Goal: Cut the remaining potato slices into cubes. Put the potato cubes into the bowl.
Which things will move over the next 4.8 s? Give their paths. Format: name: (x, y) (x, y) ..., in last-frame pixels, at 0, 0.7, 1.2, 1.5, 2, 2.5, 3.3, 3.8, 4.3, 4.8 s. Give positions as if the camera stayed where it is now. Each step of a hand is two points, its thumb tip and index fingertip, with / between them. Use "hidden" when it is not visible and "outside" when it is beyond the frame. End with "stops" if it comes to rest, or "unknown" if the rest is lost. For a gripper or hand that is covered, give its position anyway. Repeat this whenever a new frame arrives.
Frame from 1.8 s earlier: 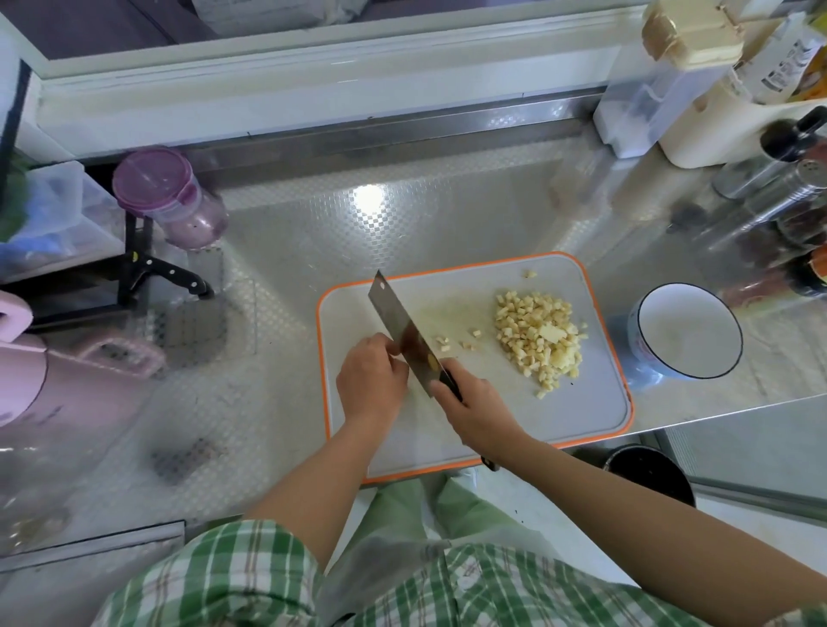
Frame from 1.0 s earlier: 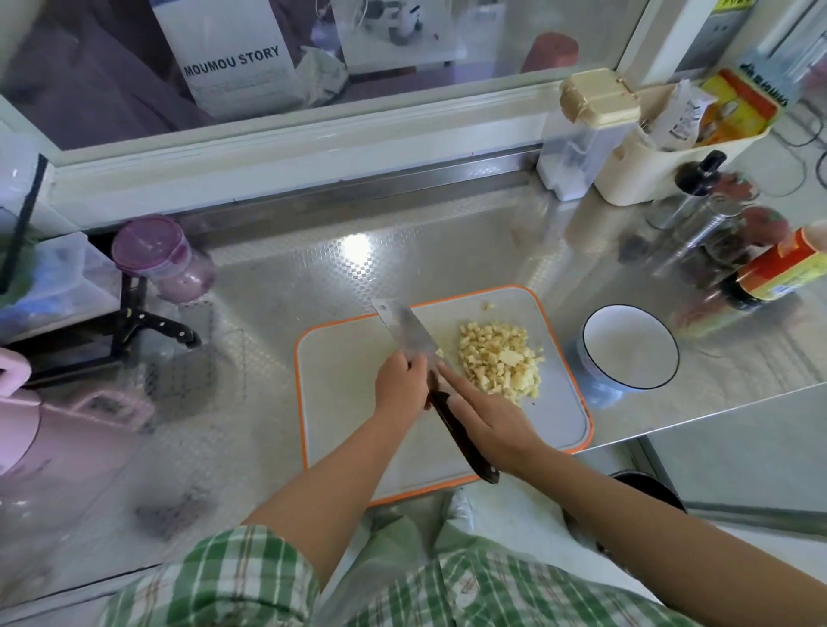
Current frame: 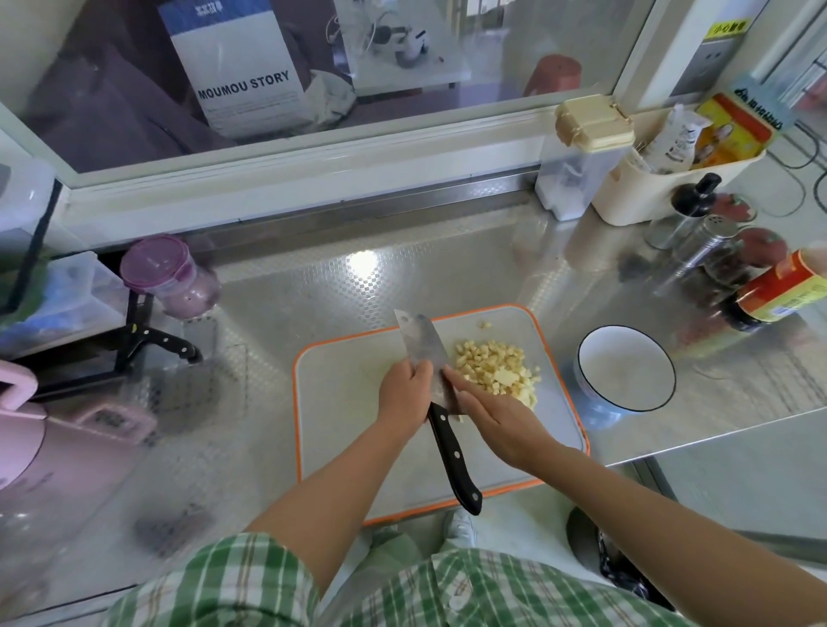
cleaver with black handle: (437, 378) (356, 399) (344, 385) (344, 385) (344, 385) (344, 385) (418, 350) (476, 353) (577, 364) (558, 359)
white and blue bowl with dark rim: (624, 370) (624, 370) (624, 370) (624, 369) (531, 320) (325, 352) (343, 377) (356, 384) stops
left hand: (423, 364)/(420, 383) (355, 394)/(359, 407) (395, 380)/(399, 373) (475, 391)/(477, 394) (483, 330)/(488, 346) (301, 384)/(300, 370) (320, 410)/(323, 400) (372, 403)/(358, 489) (457, 387)/(456, 371) (470, 377)/(457, 353)
right hand: (462, 390)/(446, 361) (438, 409)/(429, 394) (541, 380)/(543, 354) (579, 405)/(581, 397) (526, 372)/(525, 369) (366, 435)/(373, 411) (437, 387)/(434, 393) (500, 394)/(495, 397) (596, 377)/(599, 404) (579, 381)/(593, 407)

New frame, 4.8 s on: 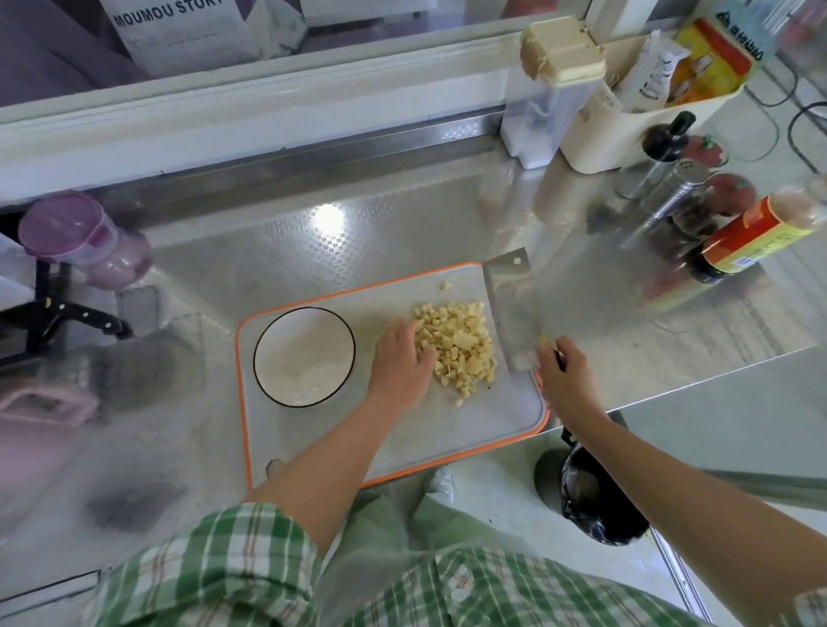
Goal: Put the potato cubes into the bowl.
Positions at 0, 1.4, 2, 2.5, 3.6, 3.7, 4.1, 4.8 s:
cleaver with black handle: (519, 321) (488, 341) (477, 335) (375, 320) (312, 310) (310, 312) (327, 300) (334, 306)
pile of potato cubes: (456, 345) (471, 332) (454, 320) (335, 307) (272, 336) (266, 341) (251, 356) (217, 392)
left hand: (427, 343)/(414, 318) (481, 321)/(458, 293) (466, 314)/(448, 286) (355, 297)/(331, 268) (315, 349)/(307, 332) (310, 343)/(301, 331) (333, 358)/(303, 319) (343, 365)/(330, 312)
right hand: (541, 343)/(554, 369) (502, 362)/(521, 383) (490, 355)/(510, 374) (396, 335)/(418, 358) (345, 339)/(365, 353) (345, 339)/(361, 355) (358, 331)/(369, 352) (362, 325)/(370, 347)

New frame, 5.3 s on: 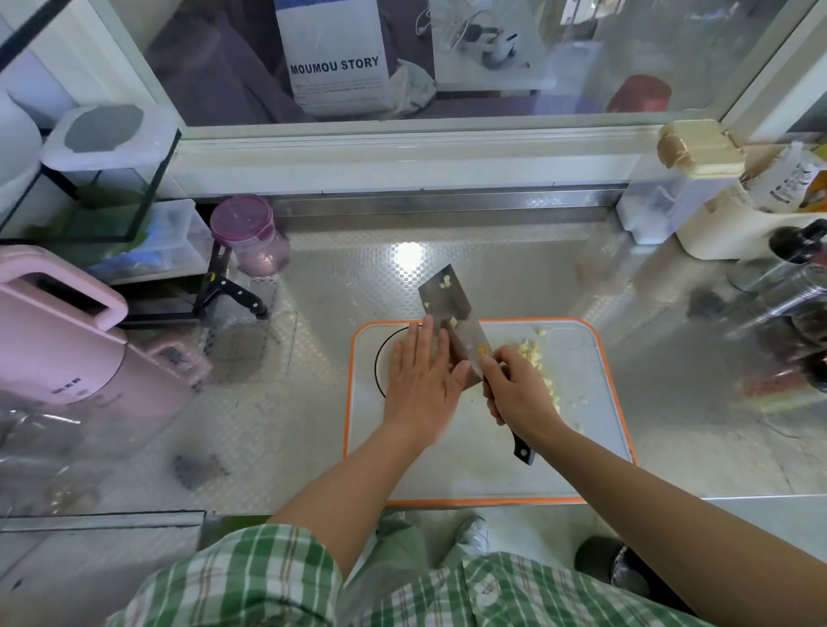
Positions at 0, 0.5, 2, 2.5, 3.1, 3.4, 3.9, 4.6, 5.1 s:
cleaver with black handle: (459, 331) (464, 342) (475, 354) (478, 336) (515, 345) (499, 348) (479, 343) (616, 398) (599, 440)
left hand: (464, 362)/(440, 321) (450, 364)/(422, 329) (444, 359)/(418, 338) (454, 385)/(447, 342) (437, 374)/(437, 362) (443, 404)/(450, 370) (416, 412)/(440, 384) (532, 397)/(524, 370) (533, 403)/(513, 368)
right hand: (484, 355)/(487, 375) (488, 362)/(494, 384) (508, 374)/(517, 398) (499, 352)/(497, 372) (536, 362)/(535, 384) (522, 363)/(520, 384) (492, 371)/(497, 382) (633, 423)/(639, 451) (619, 472)/(622, 502)

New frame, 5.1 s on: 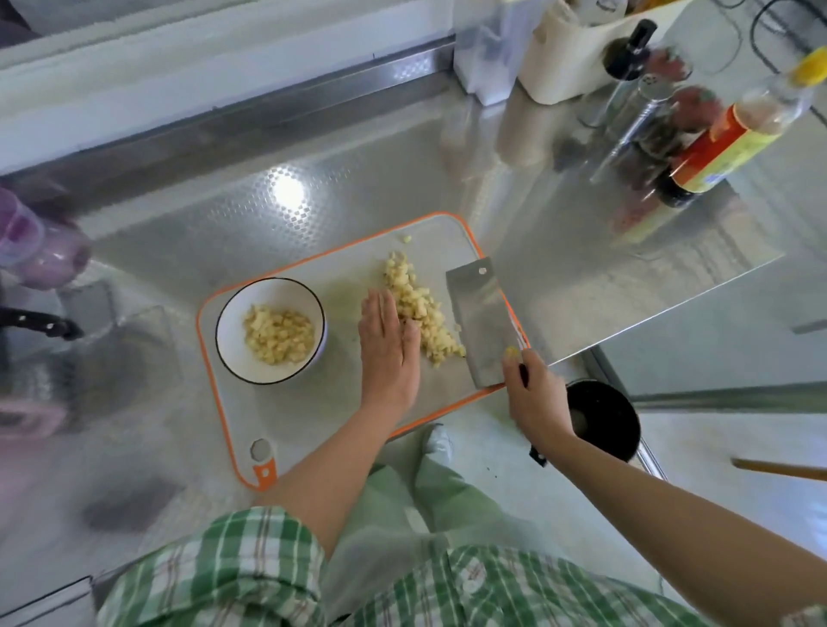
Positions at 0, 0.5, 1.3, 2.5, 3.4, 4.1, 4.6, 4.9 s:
cleaver with black handle: (487, 331) (456, 321) (343, 291) (287, 273) (309, 275) (313, 305) (318, 312) (324, 317)
pile of potato cubes: (278, 335) (278, 335) (305, 287) (200, 324) (101, 394) stops
left hand: (409, 320)/(384, 290) (446, 311)/(422, 280) (317, 285)/(300, 251) (282, 310)/(280, 274) (291, 344)/(281, 292) (291, 322)/(279, 282) (287, 320)/(270, 284) (292, 315)/(273, 276)
right hand: (511, 354)/(519, 381) (465, 349)/(477, 374) (359, 321)/(378, 345) (319, 301)/(332, 325) (335, 294)/(345, 322) (350, 321)/(364, 343) (353, 323)/(376, 346) (361, 326)/(382, 350)

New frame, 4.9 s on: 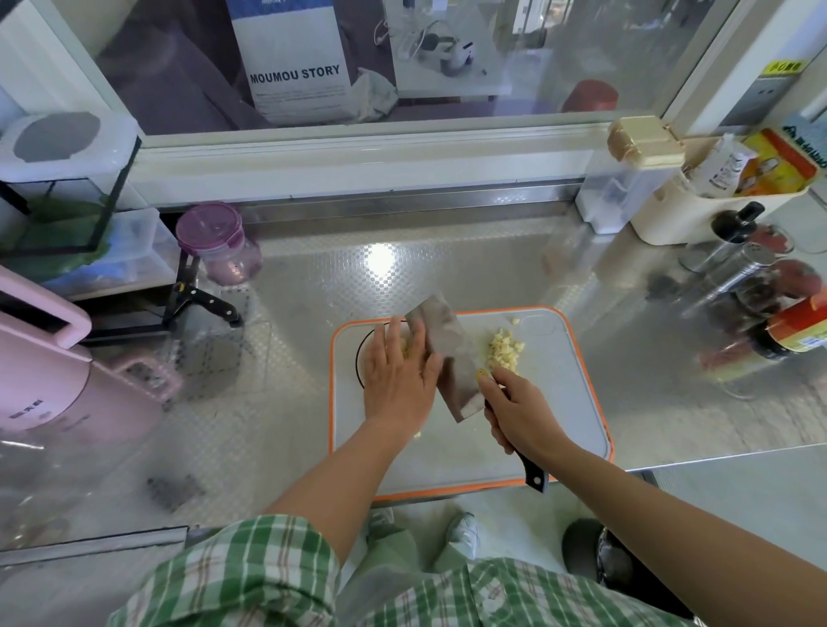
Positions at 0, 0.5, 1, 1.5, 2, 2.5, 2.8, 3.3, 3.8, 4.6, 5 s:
cleaver with black handle: (454, 362) (454, 365) (462, 362) (463, 370) (469, 373) (491, 336) (564, 337) (567, 325) (536, 341) (539, 376) (537, 383)
left hand: (434, 353)/(415, 320) (435, 341)/(382, 309) (439, 341)/(379, 316) (416, 376)/(407, 295) (413, 372)/(420, 300) (422, 354)/(412, 345) (485, 351)/(476, 358) (487, 363)/(486, 345) (480, 330)/(480, 290) (490, 375)/(500, 369) (493, 378)/(501, 371)
right hand: (482, 378)/(493, 403) (488, 376)/(504, 401) (494, 372)/(507, 398) (496, 370)/(513, 388) (504, 368)/(523, 383) (524, 347)/(537, 363) (586, 353)/(589, 374) (594, 326)/(595, 337) (577, 348)/(570, 348) (582, 386)/(568, 380) (581, 396)/(568, 388)

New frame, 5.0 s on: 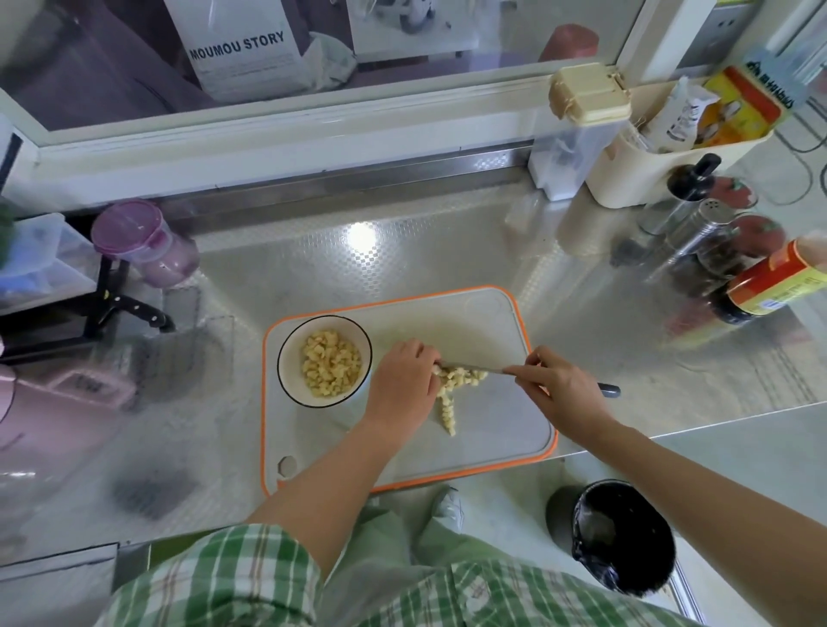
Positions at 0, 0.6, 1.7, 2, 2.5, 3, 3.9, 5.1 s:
cleaver with black handle: (476, 370) (438, 350) (350, 389) (297, 360) (357, 361) (368, 378) (404, 413) (449, 333)
white and blue bowl with dark rim: (324, 361) (329, 359) (227, 376) (207, 360) (221, 344) (249, 354) (292, 378) (303, 371)
pile of potato cubes: (331, 362) (331, 362) (235, 379) (216, 363) (228, 349) (254, 360) (294, 383) (307, 376)
left hand: (425, 370)/(434, 360) (301, 390)/(308, 402) (202, 408)/(231, 423) (186, 391)/(208, 401) (196, 373)/(218, 380) (225, 381)/(251, 400) (264, 404)/(284, 422) (373, 415)/(388, 421)
right hand: (521, 380)/(507, 373) (457, 387)/(456, 388) (361, 421)/(363, 417) (307, 381)/(311, 380) (366, 390)/(367, 380) (371, 416)/(373, 407) (423, 452)/(421, 447) (495, 335)/(481, 323)

